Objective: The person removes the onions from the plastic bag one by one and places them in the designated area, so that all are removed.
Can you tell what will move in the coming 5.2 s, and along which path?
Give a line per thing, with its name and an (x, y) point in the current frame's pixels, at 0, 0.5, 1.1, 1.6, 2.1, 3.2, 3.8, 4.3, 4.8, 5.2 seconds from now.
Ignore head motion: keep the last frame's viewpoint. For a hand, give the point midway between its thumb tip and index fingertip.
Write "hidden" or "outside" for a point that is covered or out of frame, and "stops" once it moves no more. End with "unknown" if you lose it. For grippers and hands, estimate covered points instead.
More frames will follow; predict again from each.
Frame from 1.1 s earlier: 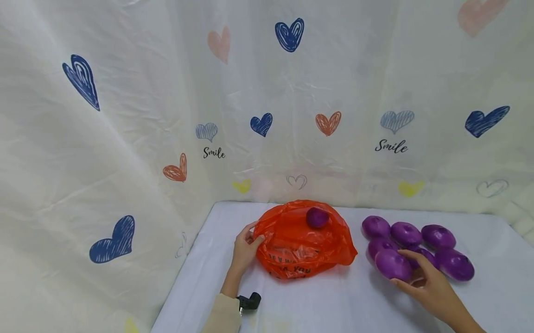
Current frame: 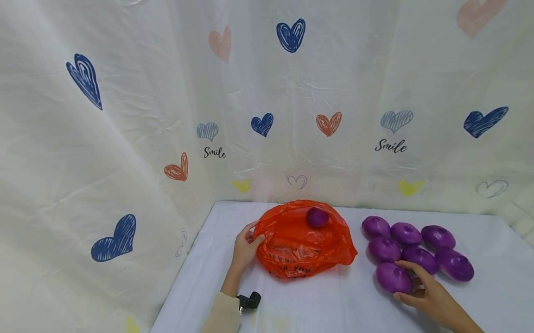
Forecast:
purple onion: (317, 217) (317, 217) (317, 217) (317, 217) (317, 217) (310, 221) (306, 229) (307, 230) (319, 229) (334, 234)
right hand: (404, 279) (406, 278) (391, 250) (335, 232) (315, 223) (317, 220) (310, 229) (311, 229) (324, 230) (339, 235)

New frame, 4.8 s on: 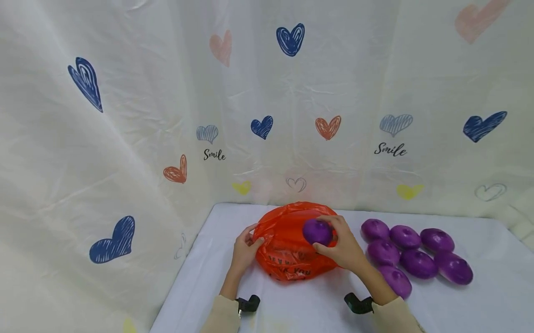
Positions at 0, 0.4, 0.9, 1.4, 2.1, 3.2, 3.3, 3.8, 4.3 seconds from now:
purple onion: (318, 232) (333, 237) (364, 245) (396, 257) (426, 272) (434, 287) (433, 288) (432, 292) (432, 295)
right hand: (322, 233) (338, 238) (370, 246) (403, 258) (433, 270) (440, 284) (439, 285) (438, 289) (438, 293)

